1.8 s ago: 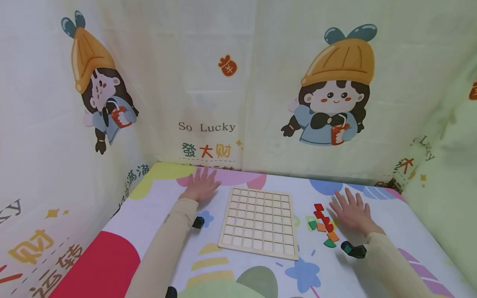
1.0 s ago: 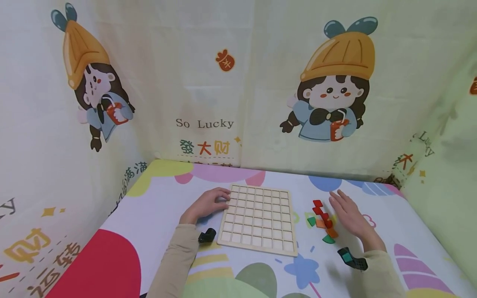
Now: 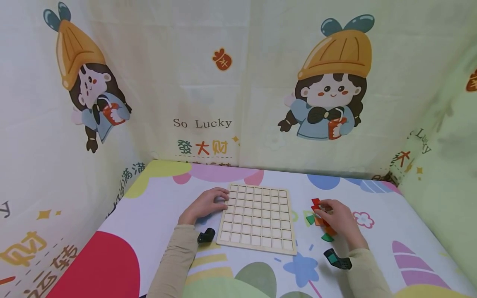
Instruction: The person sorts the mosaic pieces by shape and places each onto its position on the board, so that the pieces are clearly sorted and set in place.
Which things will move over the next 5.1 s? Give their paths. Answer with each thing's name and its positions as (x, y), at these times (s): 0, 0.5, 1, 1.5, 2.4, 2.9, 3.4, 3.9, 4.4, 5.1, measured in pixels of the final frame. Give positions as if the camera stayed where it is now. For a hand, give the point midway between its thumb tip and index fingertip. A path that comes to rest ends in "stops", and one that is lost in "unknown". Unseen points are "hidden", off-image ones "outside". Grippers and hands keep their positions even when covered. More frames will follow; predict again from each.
red square tile: (315, 209) (313, 207) (312, 206) (309, 202) (292, 194) (278, 193) (263, 195) (254, 197) (251, 200) (248, 202)
right hand: (319, 211) (315, 211) (312, 211) (309, 204) (291, 196) (277, 196) (262, 198) (253, 200) (249, 202) (247, 205)

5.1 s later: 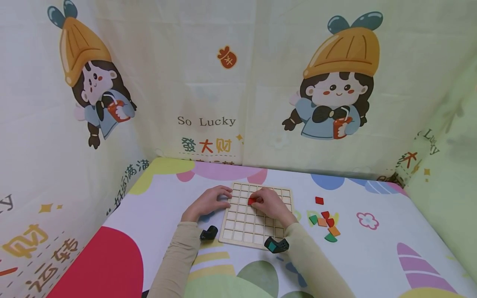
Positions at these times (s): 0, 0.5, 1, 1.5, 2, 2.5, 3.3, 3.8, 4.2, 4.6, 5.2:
right hand: (250, 204) (250, 204) (249, 204) (249, 204) (249, 204) (255, 202) (303, 215) (330, 227) (339, 232) (336, 235) (333, 238)

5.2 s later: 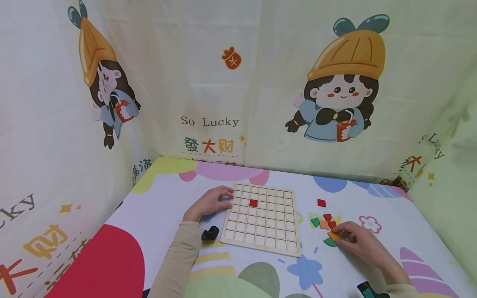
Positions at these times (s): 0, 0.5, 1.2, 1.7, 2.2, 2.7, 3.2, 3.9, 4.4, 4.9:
orange square tile: (334, 236) (335, 235) (343, 233) (343, 233) (337, 226) (315, 226) (301, 213) (282, 196) (273, 195) (269, 196)
right hand: (336, 241) (337, 240) (344, 238) (344, 238) (340, 231) (315, 229) (301, 215) (282, 198) (273, 197) (269, 198)

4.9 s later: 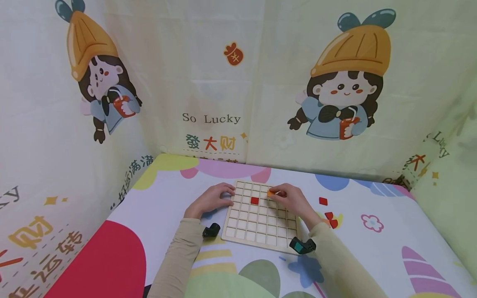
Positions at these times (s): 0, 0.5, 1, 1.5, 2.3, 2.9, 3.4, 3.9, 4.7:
orange square tile: (271, 194) (266, 195) (265, 200) stops
right hand: (270, 196) (265, 196) (262, 201) (262, 203) (263, 204) (262, 203) (265, 203) (290, 202) (331, 217)

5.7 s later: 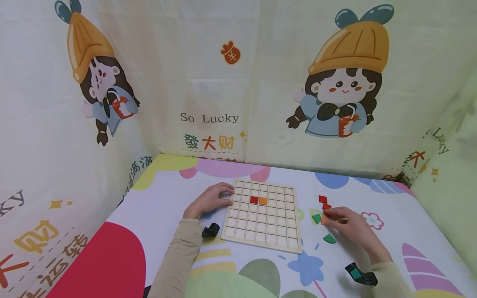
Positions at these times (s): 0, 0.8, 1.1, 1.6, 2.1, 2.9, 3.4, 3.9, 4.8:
salmon orange square tile: (325, 220) (326, 222) (327, 223) (327, 223) (327, 215) (303, 205) (287, 203) (277, 202) (272, 201)
right hand: (326, 220) (325, 226) (326, 227) (327, 226) (327, 220) (303, 206) (286, 203) (275, 203) (270, 204)

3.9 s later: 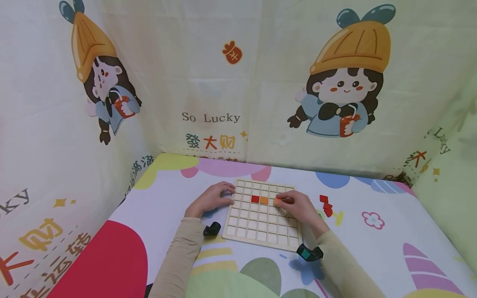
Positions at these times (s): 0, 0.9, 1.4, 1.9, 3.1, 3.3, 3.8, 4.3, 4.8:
right hand: (276, 202) (272, 203) (271, 203) (271, 203) (321, 198) (332, 200) (334, 202) (329, 201) (324, 202)

